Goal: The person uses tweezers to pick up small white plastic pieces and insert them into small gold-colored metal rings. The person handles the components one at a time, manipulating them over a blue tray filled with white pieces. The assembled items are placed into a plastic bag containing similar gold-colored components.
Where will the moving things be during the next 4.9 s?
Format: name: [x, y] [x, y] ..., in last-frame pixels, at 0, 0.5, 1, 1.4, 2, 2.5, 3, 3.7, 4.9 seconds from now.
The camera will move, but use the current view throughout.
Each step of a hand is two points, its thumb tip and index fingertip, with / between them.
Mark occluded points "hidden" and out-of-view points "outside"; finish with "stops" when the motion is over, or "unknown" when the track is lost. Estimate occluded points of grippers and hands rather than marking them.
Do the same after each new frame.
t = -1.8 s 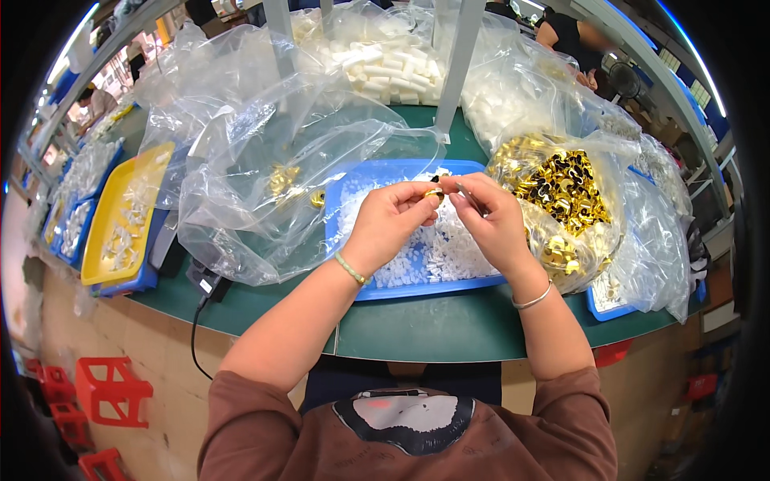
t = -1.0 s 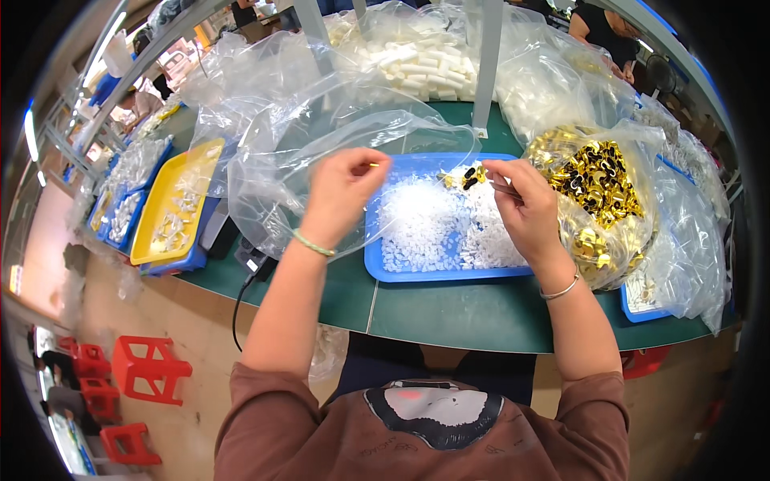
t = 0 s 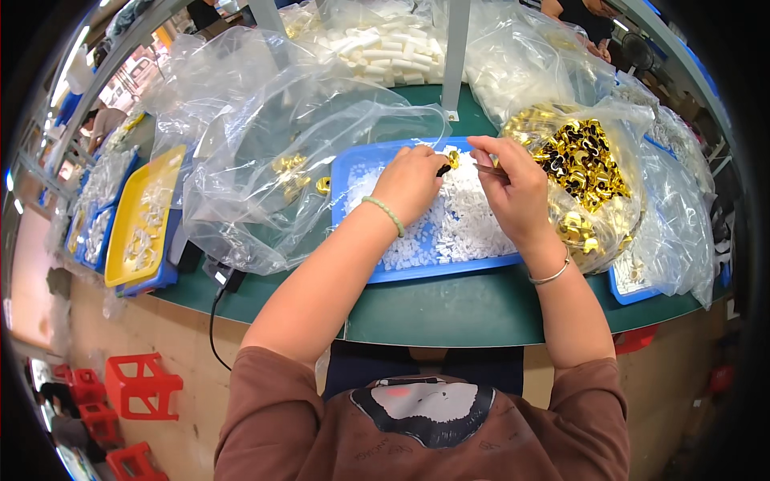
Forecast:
metal tweezers: [491, 171] [446, 215] [444, 218] [450, 209] [471, 164] [459, 169] [452, 173] stops
small gold metal ring: [443, 170] [422, 174] [407, 166] [410, 167] [433, 178] [432, 181] [430, 177] stops
small white plastic piece: hidden hidden hidden [438, 211] [442, 176] hidden hidden hidden hidden
left hand: [437, 180]/[443, 168] [422, 182]/[419, 168] [415, 176]/[411, 162] [418, 179]/[418, 162] [437, 192]/[443, 170] [436, 193]/[444, 170] [436, 190]/[441, 167] [434, 190]/[438, 170] [426, 181]/[437, 169]
right hand: [478, 166]/[473, 143] [459, 219]/[456, 210] [455, 221]/[450, 214] [453, 216]/[450, 208] [453, 179]/[455, 177] [449, 179]/[451, 174] [445, 177]/[449, 172] [441, 177]/[447, 174] [434, 179]/[448, 171]

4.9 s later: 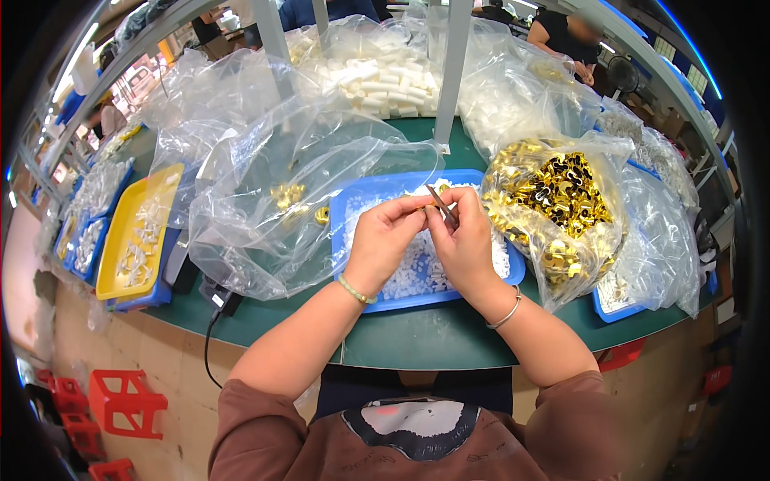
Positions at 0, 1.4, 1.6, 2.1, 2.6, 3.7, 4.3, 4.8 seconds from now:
metal tweezers: [442, 206] [473, 205] [471, 209] [475, 209] [468, 219] [461, 228] stops
left hand: [422, 215]/[431, 203] [407, 202]/[415, 196] [410, 206]/[416, 197] [410, 206]/[417, 198] [413, 209]/[420, 201] [417, 211]/[424, 204] [409, 210]/[422, 203] [410, 211]/[423, 204]
right hand: [429, 212]/[443, 204] [450, 205]/[447, 197] [445, 208]/[444, 201] [449, 205]/[446, 199] [443, 213]/[444, 205] [434, 219]/[436, 212] stops

